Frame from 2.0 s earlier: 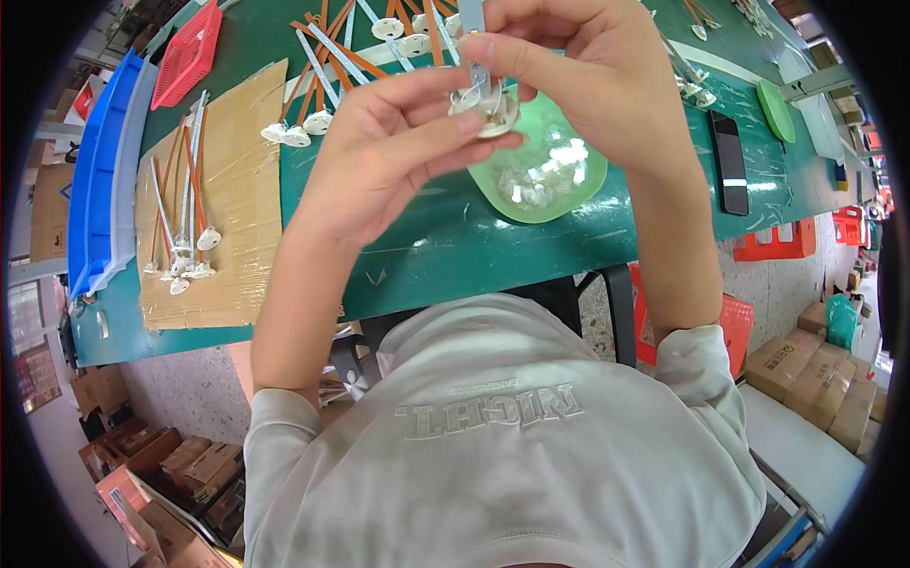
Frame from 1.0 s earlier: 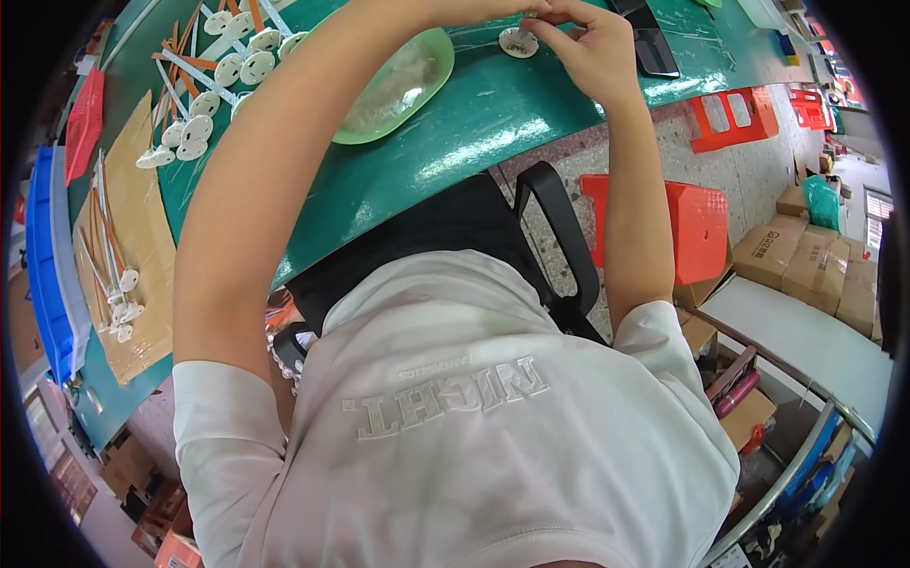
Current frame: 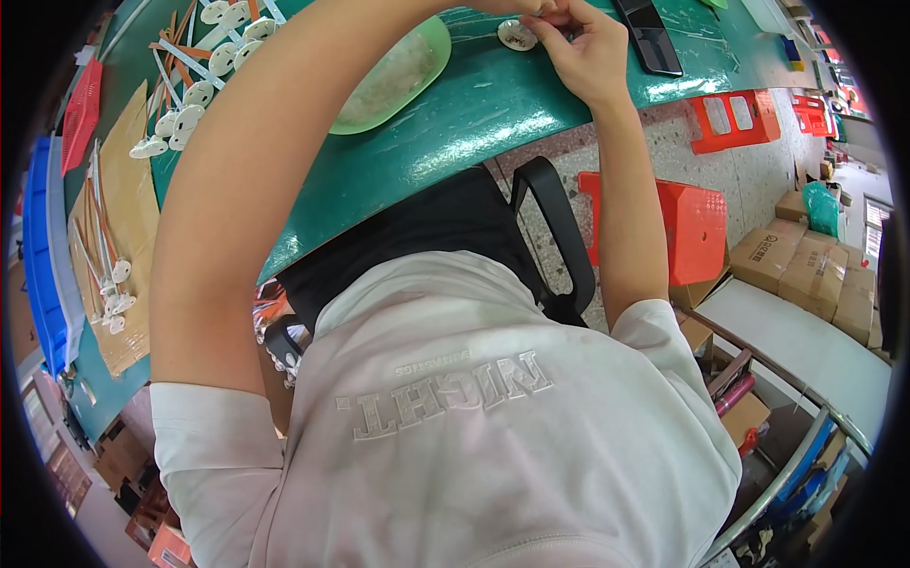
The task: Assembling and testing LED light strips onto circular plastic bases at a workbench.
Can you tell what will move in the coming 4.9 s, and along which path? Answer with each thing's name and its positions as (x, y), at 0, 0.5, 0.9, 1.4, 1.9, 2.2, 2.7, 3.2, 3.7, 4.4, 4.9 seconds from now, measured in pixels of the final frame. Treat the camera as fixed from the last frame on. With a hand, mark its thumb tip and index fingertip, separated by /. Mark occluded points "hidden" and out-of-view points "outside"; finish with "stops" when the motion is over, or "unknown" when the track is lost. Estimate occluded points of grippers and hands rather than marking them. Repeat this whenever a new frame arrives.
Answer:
LED strip with round white base: (520, 31) outside outside (638, 3) (632, 34) (646, 30) (624, 29) outside outside (257, 36) (275, 53)
right hand: (535, 17)/(540, 17) (538, 24)/(552, 26) (535, 43)/(549, 44) (545, 38)/(561, 43) (547, 57)/(551, 56) (552, 47)/(556, 47) (553, 54)/(558, 52) (501, 19)/(515, 9) (338, 79)/(338, 60) (299, 201)/(280, 176) (350, 206)/(319, 200)

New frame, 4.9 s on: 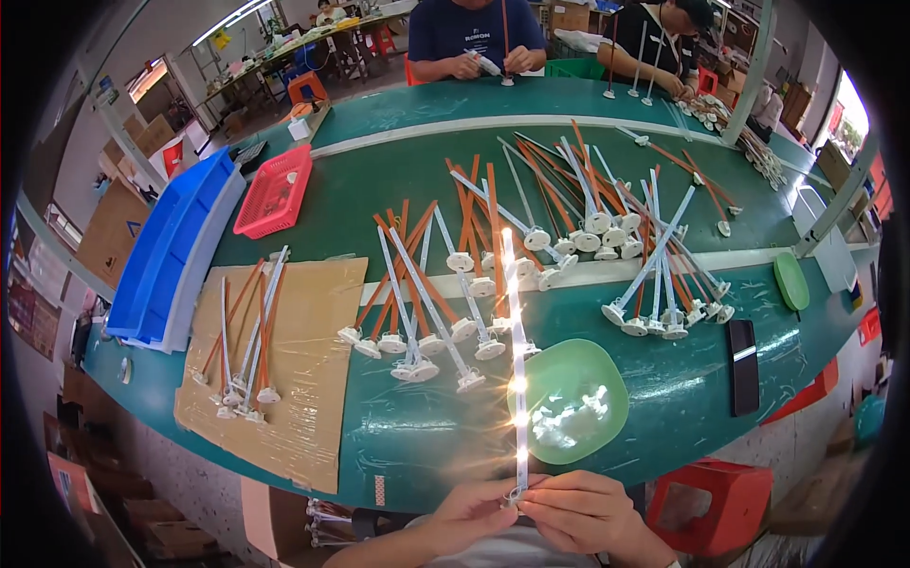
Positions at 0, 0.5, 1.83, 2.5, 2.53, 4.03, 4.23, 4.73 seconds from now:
LED strip with round white base: (518, 369) (612, 358) (595, 373) (555, 383) (536, 383) (423, 383) (422, 384) (393, 482)
left hand: (513, 514)/(538, 472) (142, 463)/(157, 396) (452, 533)/(492, 309) (481, 502)/(500, 447) (507, 512)/(531, 464) (505, 512)/(515, 463) (508, 511)/(514, 459) (503, 545)/(495, 471)
right hand: (534, 507)/(526, 504) (620, 482)/(619, 481) (608, 470)/(612, 466) (572, 502)/(570, 506) (558, 509)/(555, 515) (575, 399)/(562, 390) (579, 420)/(564, 412) (515, 515)/(511, 502)

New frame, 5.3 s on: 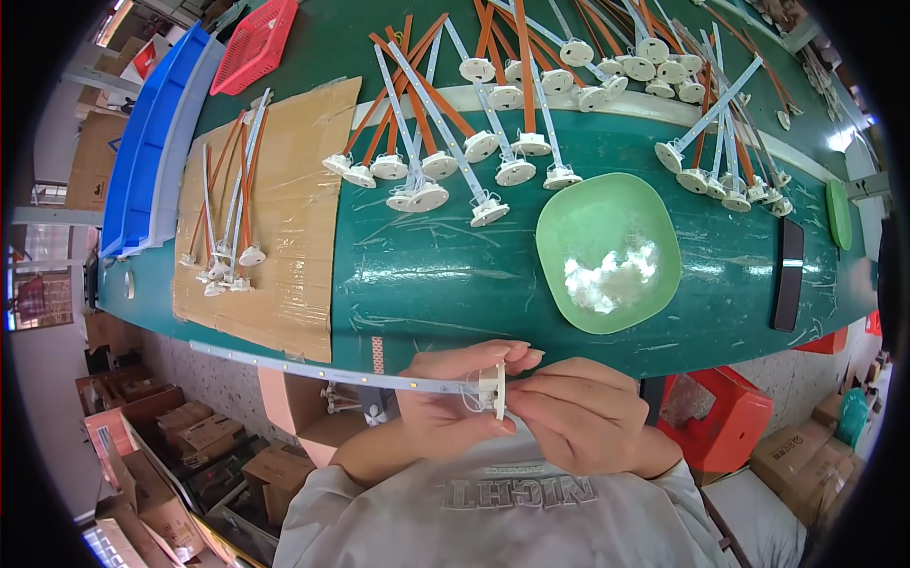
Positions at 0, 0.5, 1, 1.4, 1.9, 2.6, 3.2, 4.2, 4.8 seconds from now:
LED strip with round white base: (363, 379) (358, 368) (354, 393) (258, 345) (232, 200) (226, 197) hidden hidden hidden
LED strip with round white base: (400, 121) (400, 121) (400, 121) (400, 121) (400, 121) (388, 112) (545, 231) (439, 225) (450, 176)
left hand: (509, 449)/(500, 352) (480, 479)/(492, 381) (498, 469)/(498, 380) (443, 429)/(428, 338) (290, 257)/(262, 256) (434, 202)/(439, 176) (492, 399)/(491, 370) (513, 416)/(557, 363) (525, 422)/(573, 361)
right hand: (530, 411)/(518, 389) (515, 427)/(514, 426) (514, 420)/(512, 418) (509, 428)/(513, 419) (562, 385)/(564, 383) (567, 397)/(573, 391) (526, 388)/(520, 376) (566, 407)/(558, 407) (570, 412)/(571, 409)

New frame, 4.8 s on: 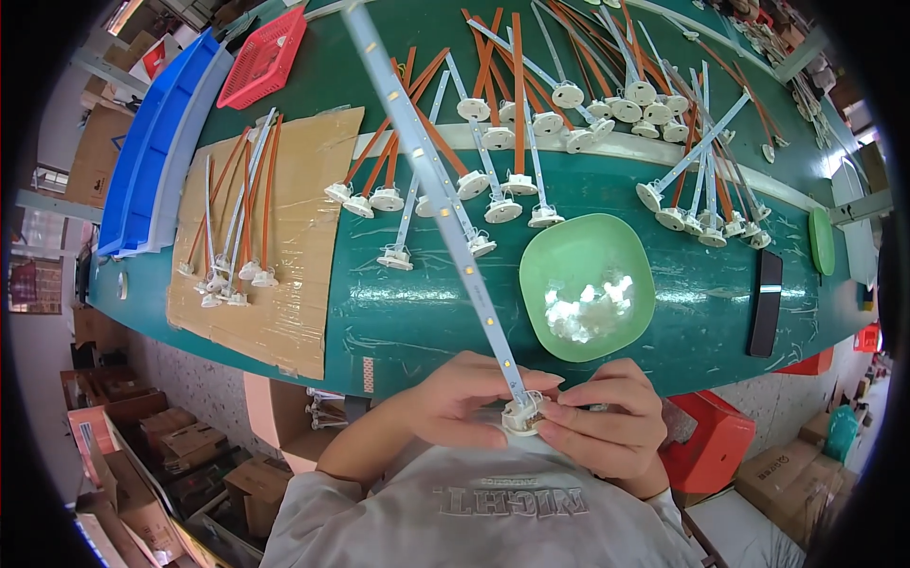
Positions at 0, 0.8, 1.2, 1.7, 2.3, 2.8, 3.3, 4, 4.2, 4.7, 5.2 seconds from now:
LED strip with round white base: (444, 213) (384, 244) (375, 250) (388, 254) (372, 266) (386, 255) (417, 243) (390, 305) (386, 307) (377, 308) (362, 324)
left hand: (504, 439)/(550, 385) (494, 391)/(509, 342) (496, 394)/(509, 346) (498, 397)/(524, 285) (429, 411)/(488, 286) (409, 391)/(496, 295) (389, 366)/(496, 299) (498, 429)/(522, 325) (501, 428)/(525, 329) (492, 435)/(515, 348) (480, 450)/(497, 363)
right hand: (547, 432)/(547, 428) (580, 325)/(580, 315) (594, 319)/(593, 308) (544, 373)/(562, 364) (519, 395)/(542, 381) (526, 389)/(536, 388) (520, 394)/(535, 399) (550, 398)/(562, 397) (545, 395)/(557, 396) (529, 400)/(535, 399) (520, 405)/(526, 409)

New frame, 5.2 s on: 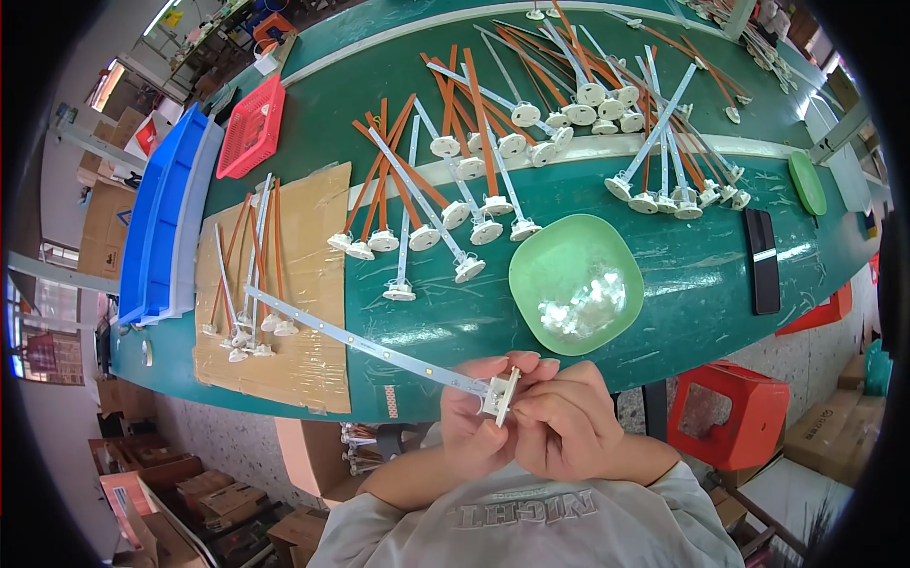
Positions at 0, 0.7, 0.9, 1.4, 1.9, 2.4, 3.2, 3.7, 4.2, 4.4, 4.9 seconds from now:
LED strip with round white base: (373, 348) (383, 332) (365, 334) (234, 288) hidden hidden hidden hidden hidden hidden hidden
LED strip with round white base: (419, 197) (419, 197) (419, 197) (419, 197) (419, 197) (407, 190) (399, 198) (465, 261) (454, 255) (448, 253) (411, 271)
left hand: (490, 443)/(491, 360) (484, 429)/(489, 354) (487, 421)/(495, 350) (262, 327)/(256, 319) (334, 297)/(322, 280) (457, 233)/(441, 205) (483, 380)/(480, 344) (515, 421)/(542, 373) (510, 412)/(543, 364) (510, 415)/(532, 368) (505, 387)/(516, 345)
right hand: (521, 397)/(524, 398) (516, 399)/(518, 393) (514, 391)/(515, 382) (566, 376)/(565, 371) (659, 321)/(657, 320) (635, 359)/(634, 357) (506, 334)/(482, 320) (547, 405)/(544, 404) (540, 398)/(542, 395) (546, 397)/(534, 395) (585, 281)/(576, 266)

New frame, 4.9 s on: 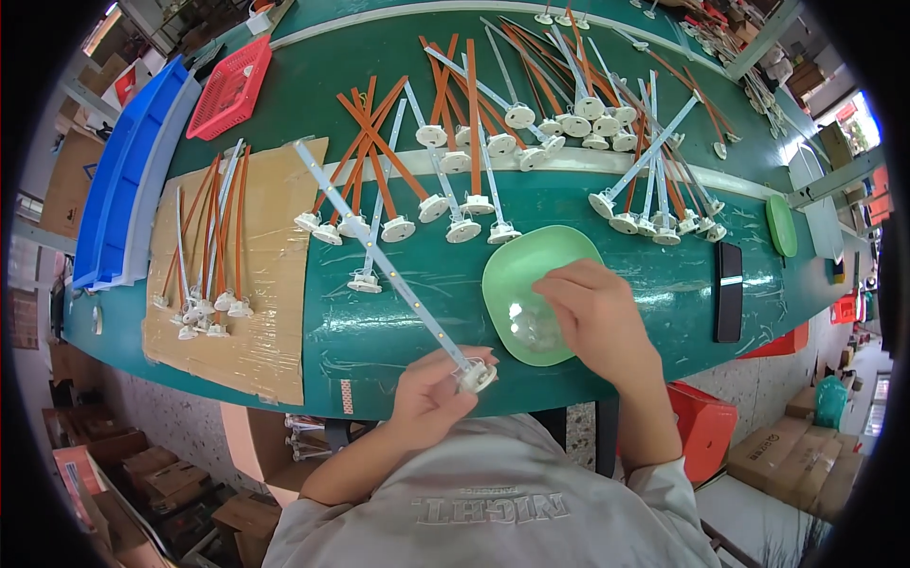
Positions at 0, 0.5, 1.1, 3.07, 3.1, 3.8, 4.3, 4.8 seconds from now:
LED strip with round white base: (384, 263) (391, 252) (361, 378) (339, 355) (328, 353) (176, 252) stops
LED strip with round white base: (392, 156) (392, 156) (392, 156) (392, 156) (392, 156) (392, 156) (395, 153) (396, 203)
left hand: (471, 393)/(484, 351) (485, 397)/(490, 350) (485, 444)/(469, 377) (494, 459)/(510, 414) (495, 458)/(511, 414) (203, 299)/(184, 285) (428, 232)/(423, 202) (417, 306)/(410, 282)
right hand: (560, 294)/(555, 279) (551, 302)/(533, 287) (505, 416)/(509, 407) (517, 436)/(514, 434) (516, 439)/(514, 437) (507, 392)/(514, 387) (525, 373)/(533, 372) (513, 386)/(524, 373)

